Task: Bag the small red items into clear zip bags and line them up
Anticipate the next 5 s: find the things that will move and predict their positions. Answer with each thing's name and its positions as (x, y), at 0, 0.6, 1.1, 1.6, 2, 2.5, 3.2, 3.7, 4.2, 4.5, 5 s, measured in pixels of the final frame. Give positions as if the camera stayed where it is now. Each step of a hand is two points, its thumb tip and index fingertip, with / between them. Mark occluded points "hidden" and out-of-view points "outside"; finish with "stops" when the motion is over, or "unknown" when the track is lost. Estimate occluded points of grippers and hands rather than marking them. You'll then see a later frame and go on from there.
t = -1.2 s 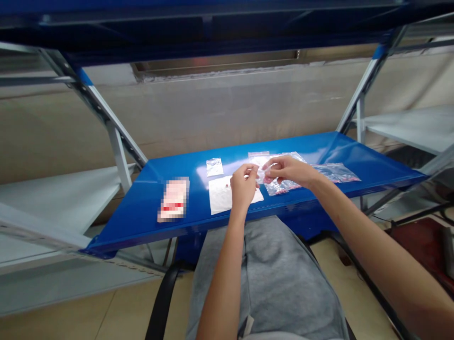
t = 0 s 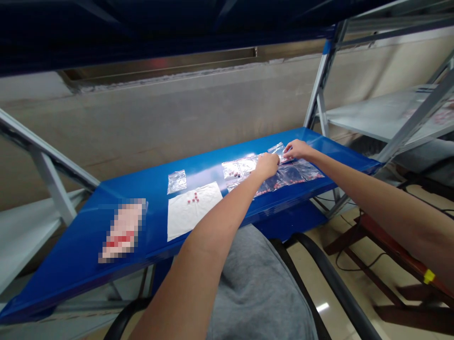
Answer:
clear zip bag with red beads: (279, 153) (278, 159) (274, 163) stops
clear zip bag: (177, 181) (177, 181) (179, 182) (180, 183) (165, 180) (168, 212) (173, 213) (171, 215) (169, 218) stops
left hand: (275, 166)/(281, 166) (256, 172)/(266, 163) (176, 178)/(171, 172) (172, 176)/(175, 175) (160, 166)/(166, 164) (155, 210)/(158, 203) (185, 216)/(169, 193) (185, 219)/(172, 195) (183, 217)/(172, 200) (179, 219)/(169, 202) (177, 221)/(167, 204)
right hand: (284, 158)/(285, 155) (281, 153)/(282, 153) (216, 163)/(212, 162) (181, 175)/(176, 173) (156, 172)/(165, 170) (164, 206)/(180, 208) (166, 210)/(172, 216) (160, 211)/(171, 221) (168, 207)/(173, 220) (187, 198)/(186, 201) (202, 201)/(199, 201)

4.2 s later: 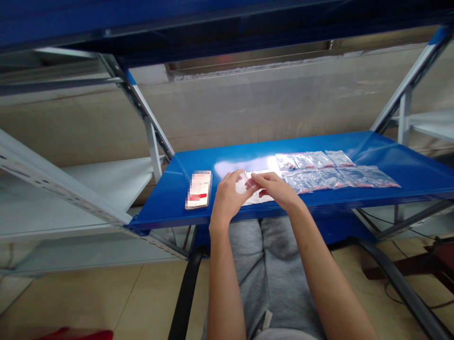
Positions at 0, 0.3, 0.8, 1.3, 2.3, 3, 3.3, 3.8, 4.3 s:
clear zip bag: (243, 184) (242, 185) (238, 186) (242, 187) (237, 188) stops
small red bead: (248, 180) (248, 180) (248, 180) (256, 176) hidden hidden hidden hidden hidden
left hand: (256, 186)/(246, 171) (250, 188)/(243, 172) stops
right hand: (248, 175)/(248, 187) (258, 172)/(255, 175) (259, 181)/(256, 180) (257, 177)/(257, 179) (252, 180)/(248, 180) (245, 176)/(244, 183) (256, 179)/(252, 179) (253, 178)/(251, 179) (250, 174)/(248, 180)

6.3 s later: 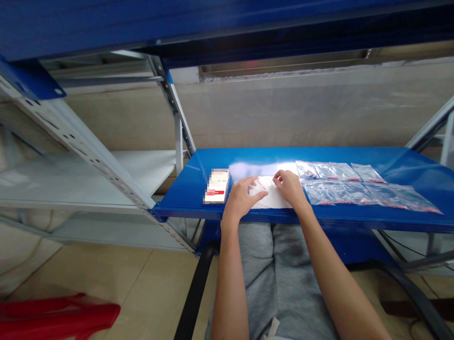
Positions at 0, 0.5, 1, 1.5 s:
clear zip bag: (255, 188) (256, 187) (256, 187) (265, 192)
small red bead: (275, 180) (262, 183) hidden hidden
left hand: (266, 193)/(259, 178) (269, 191)/(261, 177) (264, 187)/(257, 176) (258, 180)/(258, 183)
right hand: (276, 179)/(273, 180) (263, 181)/(266, 190) (262, 183)/(267, 189) (272, 180)/(275, 176)

